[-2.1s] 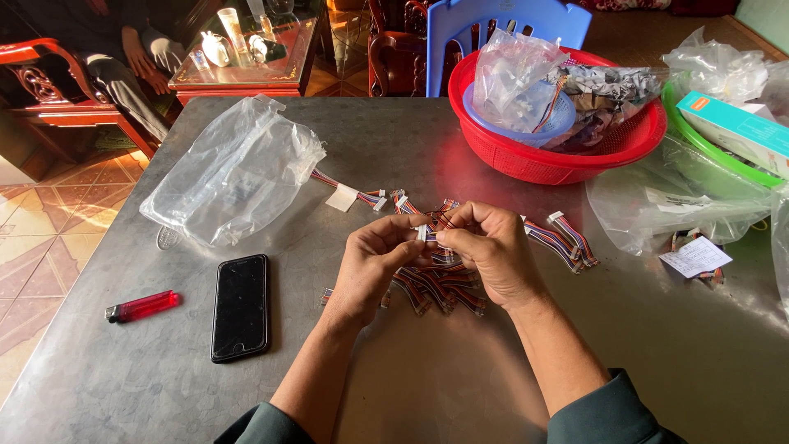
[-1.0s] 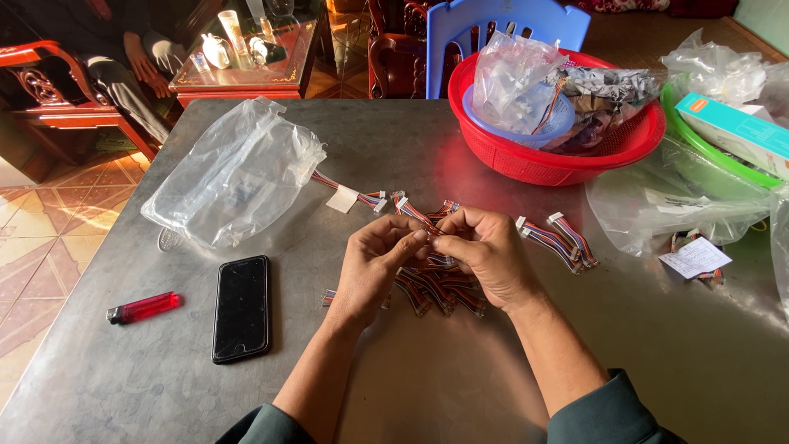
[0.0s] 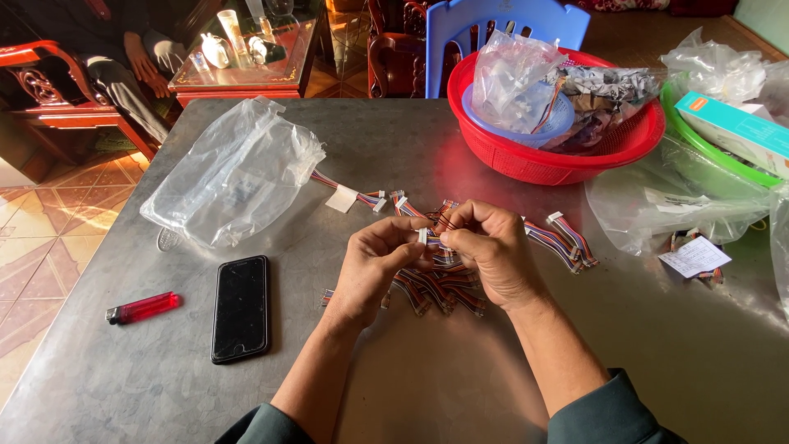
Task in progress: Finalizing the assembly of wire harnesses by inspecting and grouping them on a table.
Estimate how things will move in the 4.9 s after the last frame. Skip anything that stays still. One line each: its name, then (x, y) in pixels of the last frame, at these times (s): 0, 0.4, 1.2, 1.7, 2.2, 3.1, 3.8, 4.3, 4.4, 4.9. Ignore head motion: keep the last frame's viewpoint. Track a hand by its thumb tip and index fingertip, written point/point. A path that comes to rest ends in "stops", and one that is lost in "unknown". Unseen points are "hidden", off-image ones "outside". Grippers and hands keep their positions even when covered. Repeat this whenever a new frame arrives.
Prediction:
right hand: (443, 237)/(448, 234) (442, 242)/(448, 237) (440, 238)/(444, 236) (436, 241)/(438, 236) (428, 241)/(435, 238) (441, 236)/(452, 236) stops

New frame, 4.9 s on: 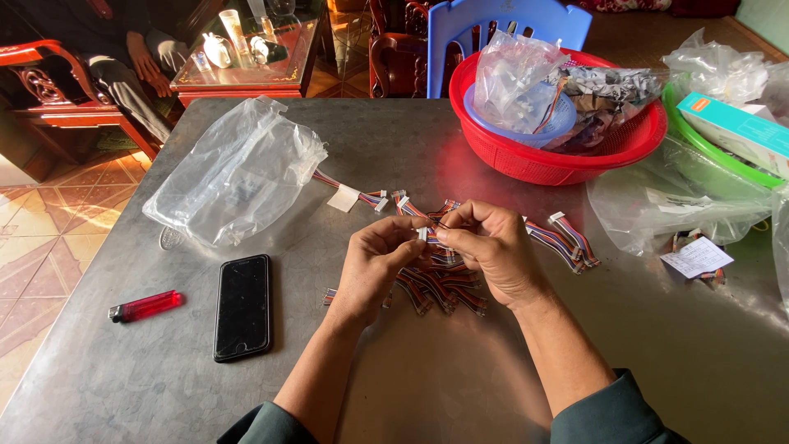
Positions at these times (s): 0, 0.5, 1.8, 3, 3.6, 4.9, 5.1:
multicolored wire harness with white connectors: (434, 233) (434, 234) (436, 231) (436, 231) (430, 231) (417, 236) (419, 235)
right hand: (441, 237)/(445, 233) (434, 241)/(440, 235) (443, 235)/(449, 234) (441, 233)/(444, 230) (434, 230)/(435, 227) (243, 399)/(249, 370) (377, 251)/(363, 247)

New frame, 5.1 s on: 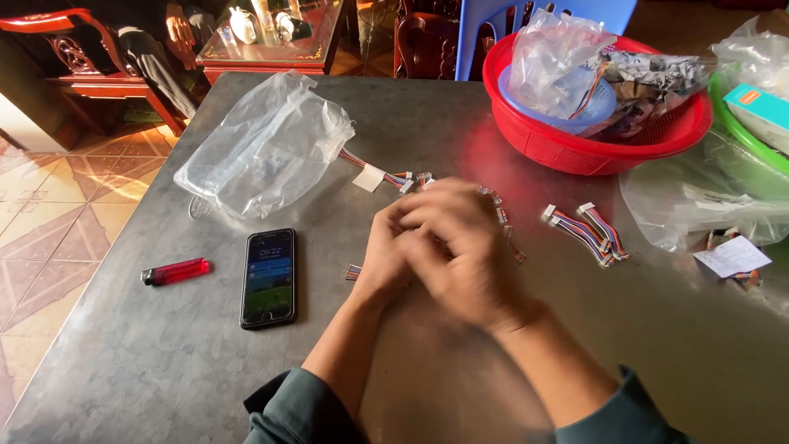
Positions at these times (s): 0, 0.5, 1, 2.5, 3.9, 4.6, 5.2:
multicolored wire harness with white connectors: (448, 216) (454, 214) (458, 217) (469, 222) (466, 222) stops
left hand: (447, 233)/(458, 213) (452, 215)/(450, 205) (456, 214)/(452, 213) (452, 226)/(457, 206) (452, 224)/(456, 204) (453, 226)/(460, 206) (447, 221)/(458, 202)
right hand: (411, 227)/(397, 223) (459, 212)/(460, 212) (460, 223)/(459, 223) (478, 214)/(480, 215) (474, 218)/(476, 220) (467, 219)/(468, 221) (467, 227)/(466, 227)

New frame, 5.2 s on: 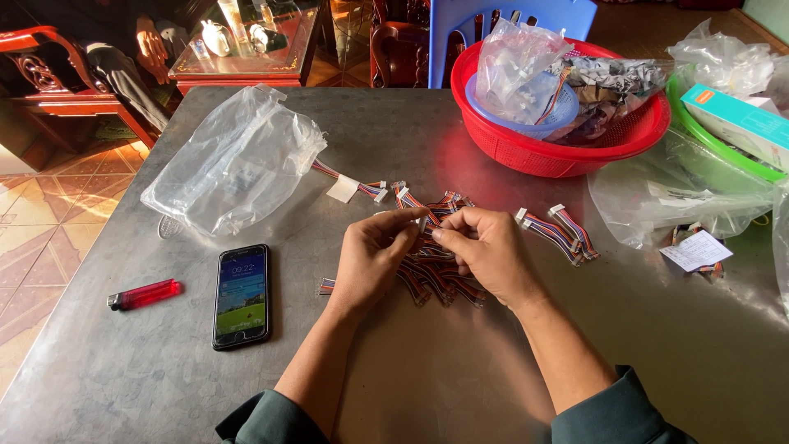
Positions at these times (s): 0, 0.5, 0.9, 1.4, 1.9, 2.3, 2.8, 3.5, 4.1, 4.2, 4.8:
multicolored wire harness with white connectors: (433, 226) (433, 227) (432, 228) (538, 223) (553, 234) stops
multicolored wire harness with bare terminals: (327, 286) (327, 286) (327, 286) (327, 286) (321, 308) (369, 275) (437, 214) (475, 209) (462, 212) (465, 211) (445, 233)
left hand: (418, 230)/(428, 210) (420, 230)/(428, 209) (419, 231)/(427, 212) (325, 185)/(346, 181) (305, 189)/(331, 183) (327, 188)/(347, 184) (438, 236)/(430, 221) (456, 258)/(432, 226) (440, 241)/(441, 243) (442, 241)/(441, 245) (429, 226)/(428, 225)
right hand: (438, 234)/(437, 235) (434, 236)/(438, 236) (433, 240)/(438, 240) (539, 218)/(547, 222) (355, 296)/(356, 290) (397, 264)/(391, 256) (420, 218)/(425, 223) (440, 212)/(444, 219) (425, 229)/(432, 230) (427, 226)/(434, 227) (407, 246)/(414, 244)

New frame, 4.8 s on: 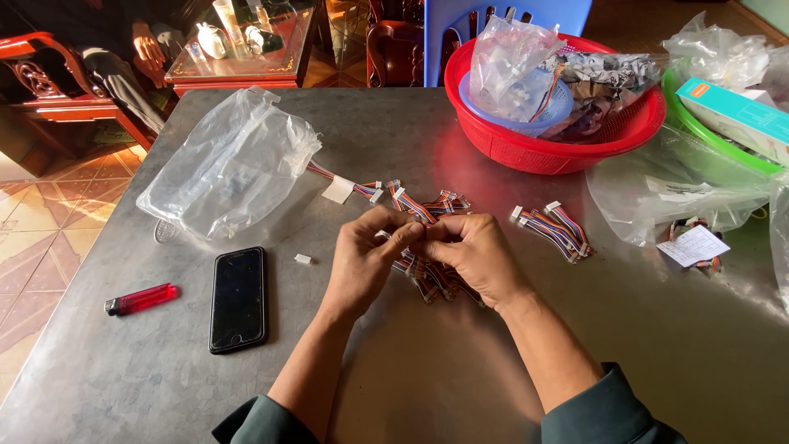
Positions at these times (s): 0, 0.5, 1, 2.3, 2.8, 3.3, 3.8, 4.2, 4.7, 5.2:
multicolored wire harness with bare terminals: (427, 234) (443, 219) (443, 217) (467, 204) (430, 226) (428, 218) (428, 221) stops
small white plastic connector housing: (376, 215) (376, 215) (376, 215) hidden (416, 222) (413, 212) (416, 215) (418, 218) stops
left hand: (422, 225)/(422, 225) (443, 244)/(438, 248) (440, 241)/(435, 241) (416, 244)/(417, 239) (416, 224)/(414, 215) (409, 222)/(410, 199) (414, 225)/(415, 199) (419, 226)/(420, 201) (419, 233)/(419, 210) (418, 222)/(417, 215)
right hand: (400, 246)/(407, 244) (419, 216)/(428, 223) (446, 196)/(447, 209) (447, 206)/(450, 205) (440, 224)/(445, 221) (430, 230)/(430, 223) (432, 235)/(431, 227) (434, 237)/(435, 230) (420, 247)/(422, 236) (427, 226)/(429, 224)

